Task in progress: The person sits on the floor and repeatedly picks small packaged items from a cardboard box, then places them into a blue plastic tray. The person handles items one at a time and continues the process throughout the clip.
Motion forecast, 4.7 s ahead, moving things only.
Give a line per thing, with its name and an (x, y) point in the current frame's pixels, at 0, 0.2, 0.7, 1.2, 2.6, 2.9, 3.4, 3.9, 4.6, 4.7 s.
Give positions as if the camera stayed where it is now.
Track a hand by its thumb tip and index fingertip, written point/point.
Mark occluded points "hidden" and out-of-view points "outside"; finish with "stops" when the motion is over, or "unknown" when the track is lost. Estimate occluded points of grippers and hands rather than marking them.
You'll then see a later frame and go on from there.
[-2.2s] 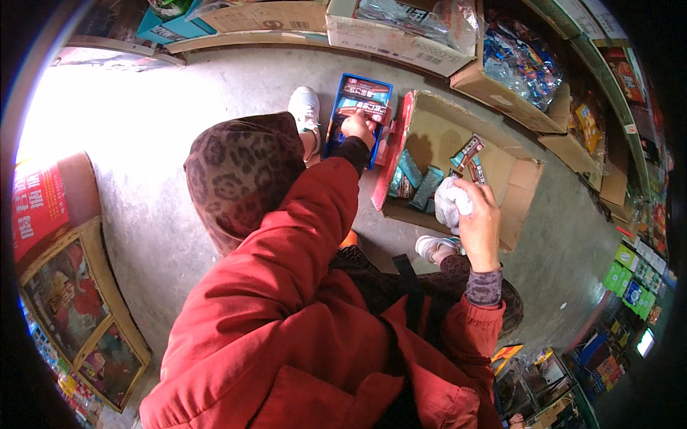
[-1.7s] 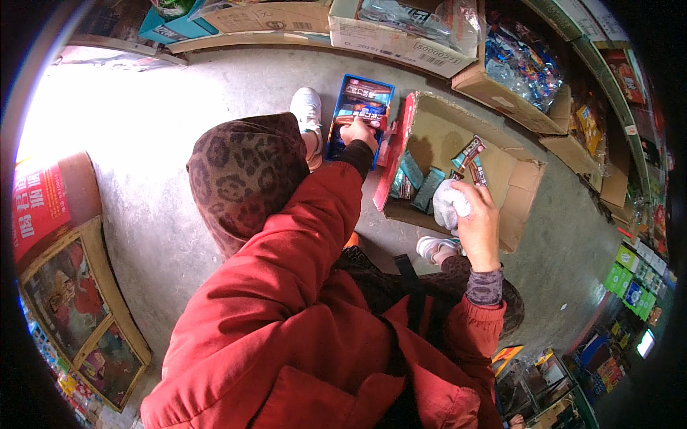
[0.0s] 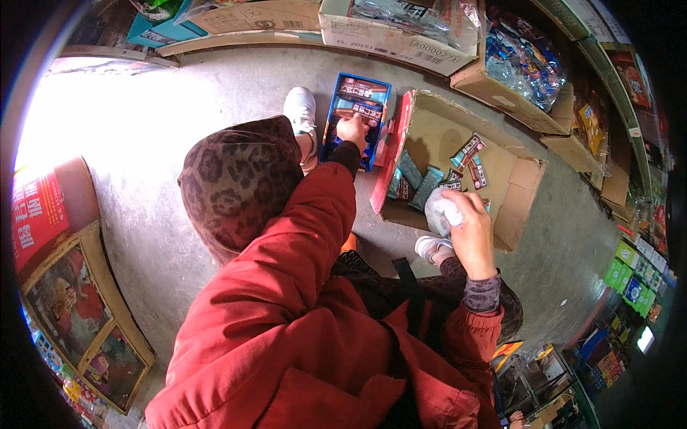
white cloth: (441, 210) (440, 211) (439, 211) (445, 213) (482, 232) (501, 223) (435, 179) (461, 166) (438, 186) (438, 187)
brown and teal snack bar: (409, 169) (409, 169) (409, 169) (409, 169) (424, 190) (455, 171) (424, 156) (400, 165) (356, 126) (357, 126)
left hand: (358, 111)/(357, 113) (357, 111)/(352, 114) (356, 106)/(347, 114) (352, 109)/(349, 115) (419, 177)/(422, 172) (444, 172)/(452, 160) (418, 140)/(435, 143) (389, 143)/(409, 149) (355, 125)/(359, 128) (355, 124)/(360, 127)
right hand: (458, 218)/(448, 194) (455, 217)/(446, 195) (456, 222)/(444, 196) (461, 223)/(450, 197) (491, 236)/(498, 214) (509, 222)/(524, 204) (447, 186)/(443, 169) (468, 171)/(463, 155) (450, 184)/(447, 164) (450, 185)/(446, 165)

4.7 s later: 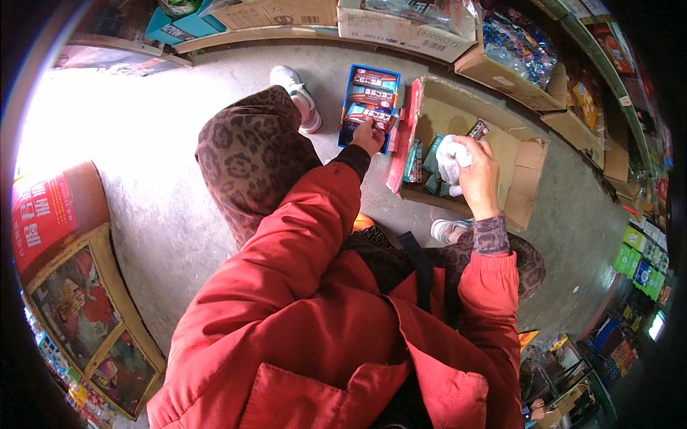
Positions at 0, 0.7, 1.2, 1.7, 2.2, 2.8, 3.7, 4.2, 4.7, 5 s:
white cloth: (452, 161) (447, 168) (446, 169) (445, 169) (446, 171) (446, 171) (508, 202) (504, 215) (503, 212) (505, 204)
brown and teal snack bar: (410, 161) (410, 161) (410, 161) (410, 161) (410, 161) (410, 161) (405, 151) (403, 147) (410, 164) (437, 172)
left hand: (367, 115)/(372, 118) (375, 130)/(371, 128) (367, 119)/(365, 123) (389, 118)/(379, 113) (384, 119)/(379, 114) (382, 123)/(383, 115) (431, 144)/(437, 138) (408, 163)/(415, 149) (411, 160)/(409, 157) (426, 154)/(429, 150)
right hand: (462, 159)/(457, 140) (462, 168)/(452, 147) (455, 171)/(451, 151) (455, 172)/(450, 152) (456, 175)/(450, 153) (458, 176)/(451, 153) (517, 204)/(525, 183) (511, 230)/(516, 200) (513, 223)/(514, 197) (514, 209)/(519, 184)

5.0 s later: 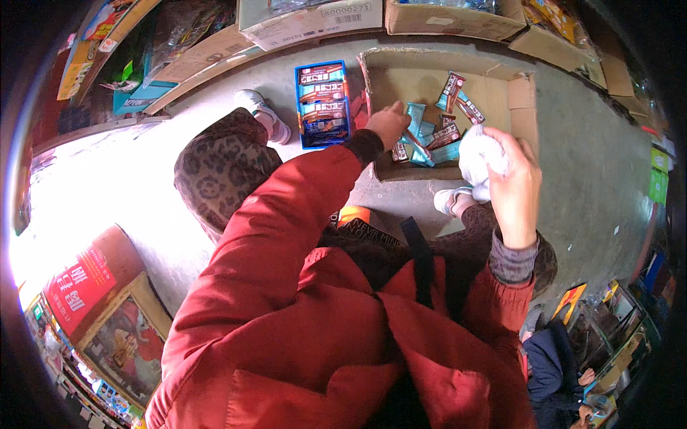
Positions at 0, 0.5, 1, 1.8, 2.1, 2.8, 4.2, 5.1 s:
white cloth: (481, 159) (448, 137) (412, 142) (413, 143) (413, 144) (418, 151) stops
brown and teal snack bar: (414, 144) (416, 147) (394, 152) (340, 133) (338, 132) (330, 134) (324, 131) (325, 129)
left hand: (399, 129)/(402, 123) (396, 117)/(406, 101) (396, 129)/(387, 101) (332, 127)/(319, 123) (329, 124)/(317, 119) (326, 128)/(317, 125) (341, 126)/(339, 124) (341, 126)/(338, 125)
right hand: (495, 162)/(489, 130) (452, 134)/(450, 110) (413, 139)/(404, 130) (421, 139)/(406, 119) (424, 143)/(406, 122) (428, 151)/(412, 131) (426, 152)/(411, 132) (424, 158)/(410, 135)

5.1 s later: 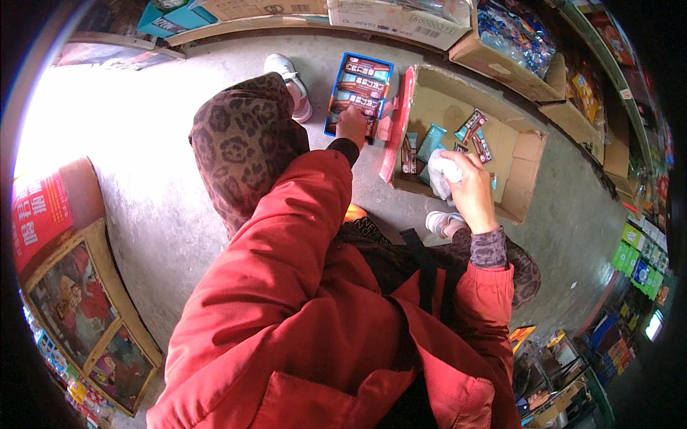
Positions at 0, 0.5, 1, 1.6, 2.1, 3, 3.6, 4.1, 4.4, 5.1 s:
white cloth: (442, 173) (442, 174) (442, 174) (441, 175) (450, 175) (490, 198) (489, 196) (488, 180) (469, 163) (456, 173)
brown and teal snack bar: (430, 143) (430, 143) (430, 143) (430, 143) (430, 143) (430, 140) (440, 140) (442, 122) (394, 108) (361, 128)
left hand: (359, 123)/(356, 121) (375, 124)/(366, 114) (367, 130)/(363, 119) (367, 130)/(363, 117) (364, 128)/(362, 117) (425, 159)/(423, 142) (436, 158)/(432, 131) (442, 131)/(444, 114) (396, 106)/(395, 103) (362, 129)/(368, 131)
right hand: (449, 179)/(445, 156) (449, 178)/(443, 155) (448, 179)/(443, 156) (449, 180)/(443, 157) (457, 180)/(453, 156) (497, 212)/(498, 184) (496, 210)/(498, 182) (496, 182)/(500, 158) (474, 161)/(478, 138) (462, 172)/(461, 150)

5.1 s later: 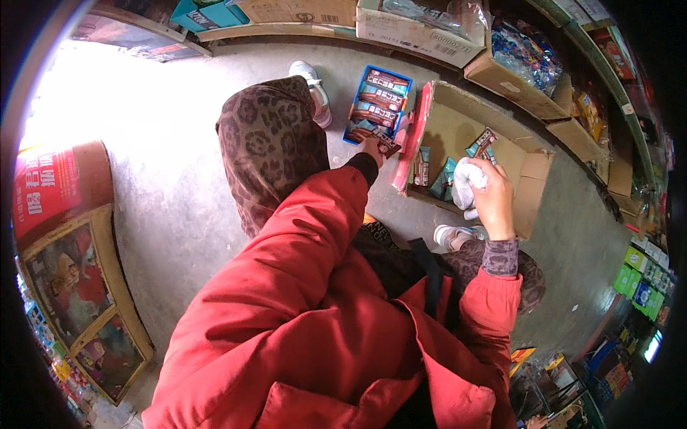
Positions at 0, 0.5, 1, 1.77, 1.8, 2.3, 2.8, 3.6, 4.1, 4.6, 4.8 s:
left hand: (377, 142)/(382, 144) (377, 148)/(371, 146) (378, 141)/(374, 130) (375, 141)/(373, 133) (376, 141)/(373, 133) (386, 147)/(372, 130) stops
right hand: (473, 182)/(472, 161) (471, 182)/(469, 161) (471, 185)/(468, 163) (470, 186)/(468, 163) (470, 186)/(468, 163) (469, 188)/(467, 166) (467, 189)/(465, 166) (467, 191)/(465, 168) stops

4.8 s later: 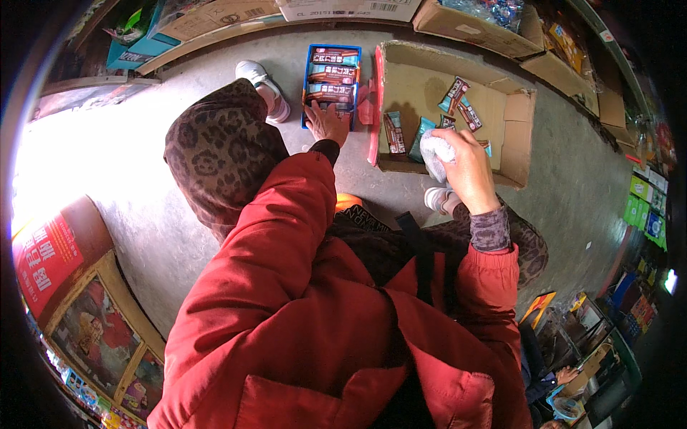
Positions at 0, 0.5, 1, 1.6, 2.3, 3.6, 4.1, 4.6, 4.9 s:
white cloth: (436, 154) (439, 154) (442, 156) (449, 158) (466, 184) (450, 159) (444, 159) stops
brown and teal snack bar: (394, 133) (394, 133) (394, 133) (394, 133) (388, 128) (347, 56) (332, 74) stops
left hand: (347, 116)/(333, 105) (347, 117)/(330, 106) (345, 118)/(329, 109) (337, 116)/(325, 104) (403, 143)/(388, 134) (351, 71)/(346, 54) (328, 102)/(339, 81) (332, 100)/(338, 91) (334, 102)/(335, 89)
right hand: (443, 158)/(437, 134) (445, 159)/(440, 135) (451, 160)/(444, 136) (457, 161)/(451, 137) (478, 192)/(473, 165) (462, 167)/(452, 142) (454, 163)/(444, 143) stops

